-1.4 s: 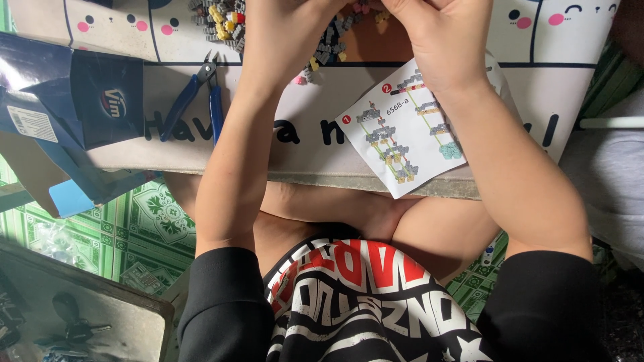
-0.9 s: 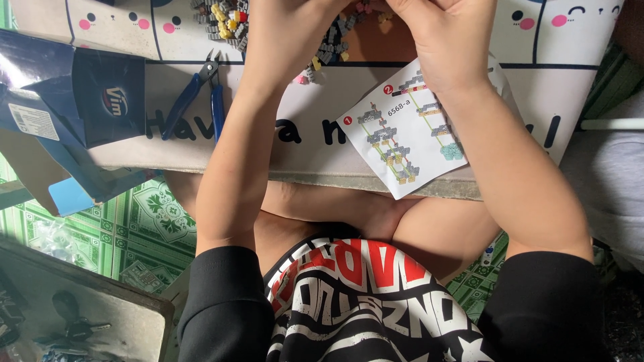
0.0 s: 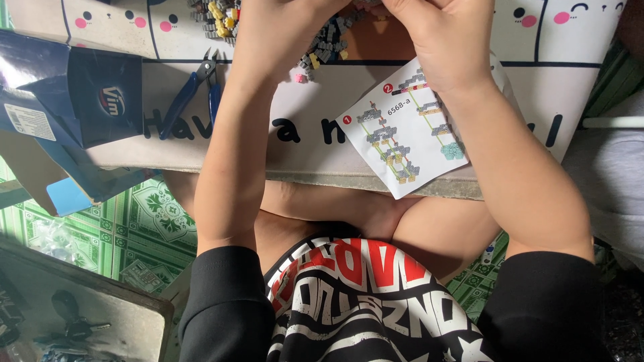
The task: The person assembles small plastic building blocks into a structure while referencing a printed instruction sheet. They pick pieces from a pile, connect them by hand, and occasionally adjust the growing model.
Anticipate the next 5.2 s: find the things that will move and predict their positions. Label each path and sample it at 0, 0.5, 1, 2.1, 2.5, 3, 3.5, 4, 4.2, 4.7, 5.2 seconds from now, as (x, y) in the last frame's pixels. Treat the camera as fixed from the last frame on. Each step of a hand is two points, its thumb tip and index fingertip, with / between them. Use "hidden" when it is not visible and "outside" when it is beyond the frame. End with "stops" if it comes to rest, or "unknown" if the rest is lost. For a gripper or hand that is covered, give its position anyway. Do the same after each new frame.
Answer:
partly built gray block model: (368, 3) (367, 5) (365, 6) outside outside outside outside stops

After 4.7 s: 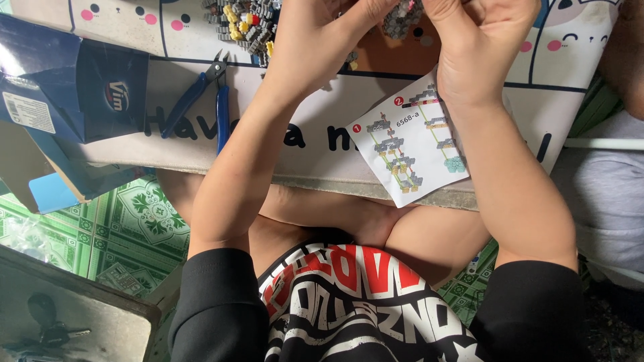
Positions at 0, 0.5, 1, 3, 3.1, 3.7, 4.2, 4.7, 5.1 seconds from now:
partly built gray block model: (402, 16) (403, 18) (403, 19) (411, 22) (413, 19) (404, 21) (417, 17) (418, 14) (409, 29)
left hand: (386, 0)/outside outside (387, 1)/(389, 0) (400, 10)/outside (394, 4)/outside (383, 3)/(385, 1) (409, 6)/outside (412, 4)/outside outside/(396, 6)
right hand: outside outside outside outside/(446, 6) outside/(457, 2) outside outside/(437, 4) (438, 0)/(438, 3) outside/(431, 21)

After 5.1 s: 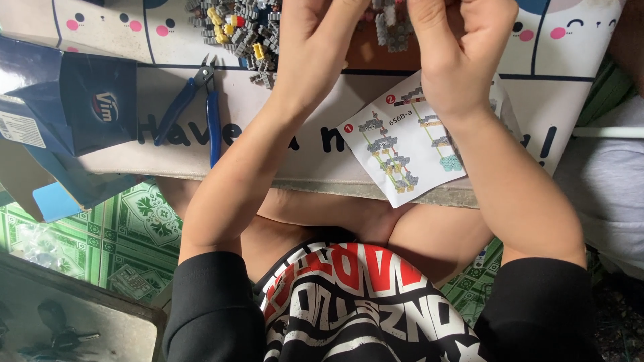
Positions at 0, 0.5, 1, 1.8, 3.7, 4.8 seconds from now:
right hand: outside/(416, 13) outside/(401, 2) outside/(404, 5) (401, 2)/(403, 9) (404, 1)/(402, 12) outside/(404, 18)

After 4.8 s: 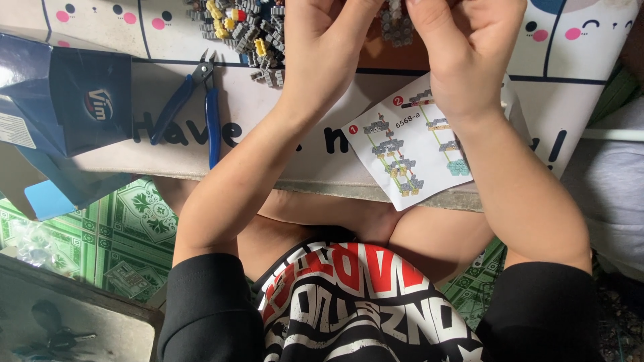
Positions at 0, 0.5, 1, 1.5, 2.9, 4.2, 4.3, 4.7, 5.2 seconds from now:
partly built gray block model: (396, 20) (399, 19) (397, 19) (399, 19) (400, 20) (403, 23) (406, 19) (410, 21) (410, 25)
left hand: outside outside/(387, 1) outside (395, 1)/outside (391, 0)/outside outside outside outside outside
right hand: outside/(416, 10) outside/(417, 2) outside (412, 5)/(413, 9) (416, 5)/outside unknown

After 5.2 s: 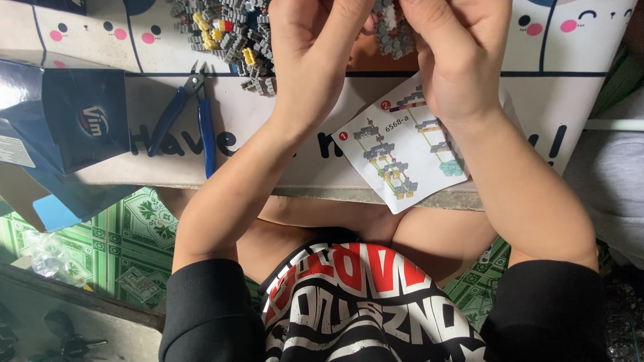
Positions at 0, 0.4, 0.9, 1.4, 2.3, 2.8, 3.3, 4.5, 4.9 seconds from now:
partly built gray block model: (393, 26) (390, 25) outside (385, 12) outside outside outside outside outside
left hand: outside outside outside (400, 11)/outside outside outside outside outside outside
right hand: outside outside outside (397, 22)/(414, 14) outside outside outside outside outside

